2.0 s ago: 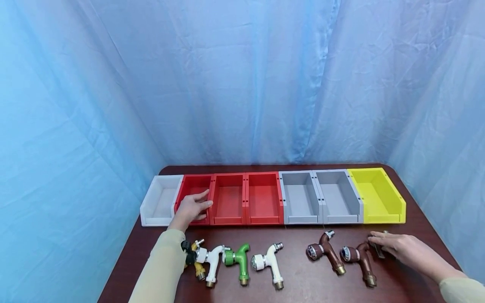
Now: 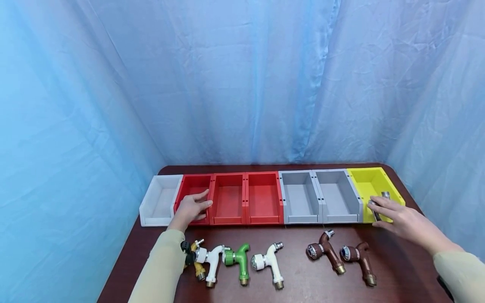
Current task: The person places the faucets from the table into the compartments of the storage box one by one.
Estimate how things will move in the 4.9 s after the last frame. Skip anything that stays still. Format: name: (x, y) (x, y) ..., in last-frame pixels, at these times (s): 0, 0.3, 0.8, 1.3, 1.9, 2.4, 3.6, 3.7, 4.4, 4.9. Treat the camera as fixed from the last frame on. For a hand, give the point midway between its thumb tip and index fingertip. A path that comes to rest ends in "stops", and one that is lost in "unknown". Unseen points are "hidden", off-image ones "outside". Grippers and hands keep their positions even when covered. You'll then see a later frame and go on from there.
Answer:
silver metal faucet: (382, 205) (381, 200) (378, 192) (377, 190) (374, 198) stops
right hand: (371, 216) (370, 210) (368, 202) (366, 199) (365, 198) (368, 203) (366, 225) (365, 228) (355, 254) (354, 271)

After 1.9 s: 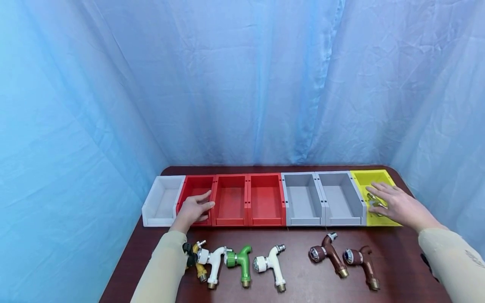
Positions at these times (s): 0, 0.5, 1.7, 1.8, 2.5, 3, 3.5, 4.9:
brown faucet with short spout: (364, 262) (364, 262) (364, 262) (364, 262) (364, 262) (364, 262) (367, 265) (358, 241)
right hand: (369, 200) (372, 206) (370, 228) (369, 231) (358, 258) (357, 275) (359, 277) (351, 253)

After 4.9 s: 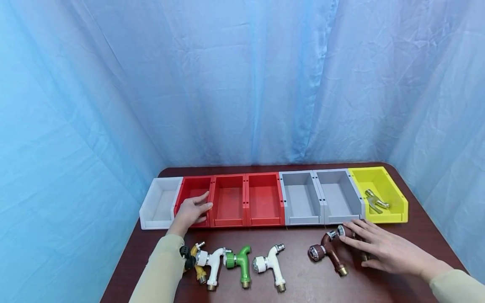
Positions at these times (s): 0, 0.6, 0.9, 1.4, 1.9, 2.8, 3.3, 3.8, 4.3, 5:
brown faucet with short spout: (357, 239) (350, 211) (347, 203) (344, 195) (343, 193) (334, 194) stops
right hand: (350, 251) (346, 225) (344, 216) (340, 208) (339, 205) (337, 205) (340, 210) (340, 230) (336, 247) (334, 265)

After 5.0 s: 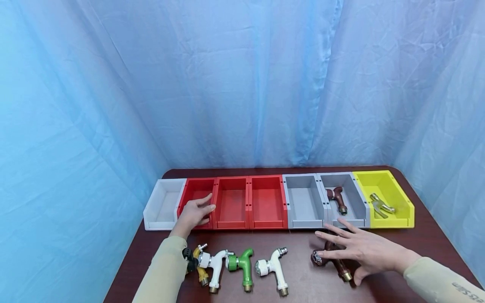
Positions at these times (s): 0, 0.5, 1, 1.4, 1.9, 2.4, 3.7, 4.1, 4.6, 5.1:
brown faucet with chrome nozzle: (330, 254) (330, 254) (330, 254) (329, 254) (328, 252) (326, 248) (317, 210) (313, 204) (311, 200) (308, 197)
right hand: (338, 269) (335, 273) (332, 274) (332, 272) (329, 264) (327, 260) (317, 222) (314, 216) (310, 210) (306, 207)

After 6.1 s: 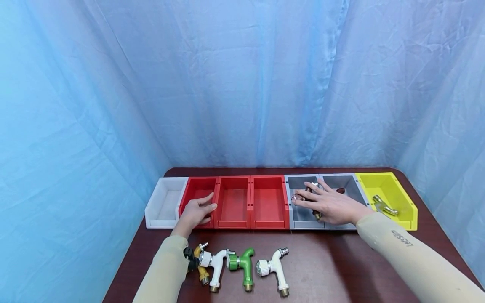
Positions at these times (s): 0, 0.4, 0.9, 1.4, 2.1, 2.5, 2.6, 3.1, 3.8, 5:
right hand: (307, 207) (307, 209) (307, 215) (307, 216) (301, 225) (293, 237) (291, 241) (284, 259) (280, 273) (274, 285)

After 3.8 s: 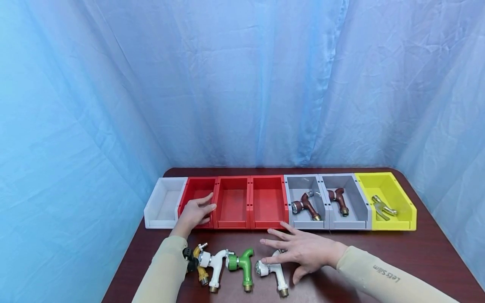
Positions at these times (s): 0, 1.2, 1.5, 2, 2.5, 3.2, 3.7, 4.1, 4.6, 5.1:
cream white faucet: (274, 268) (274, 268) (275, 270) (274, 268) (275, 260) (274, 228) (274, 214) (272, 207) (270, 203) (270, 202)
right hand: (279, 273) (274, 285) (272, 287) (271, 287) (274, 276) (274, 246) (273, 231) (272, 224) (270, 219) (270, 217)

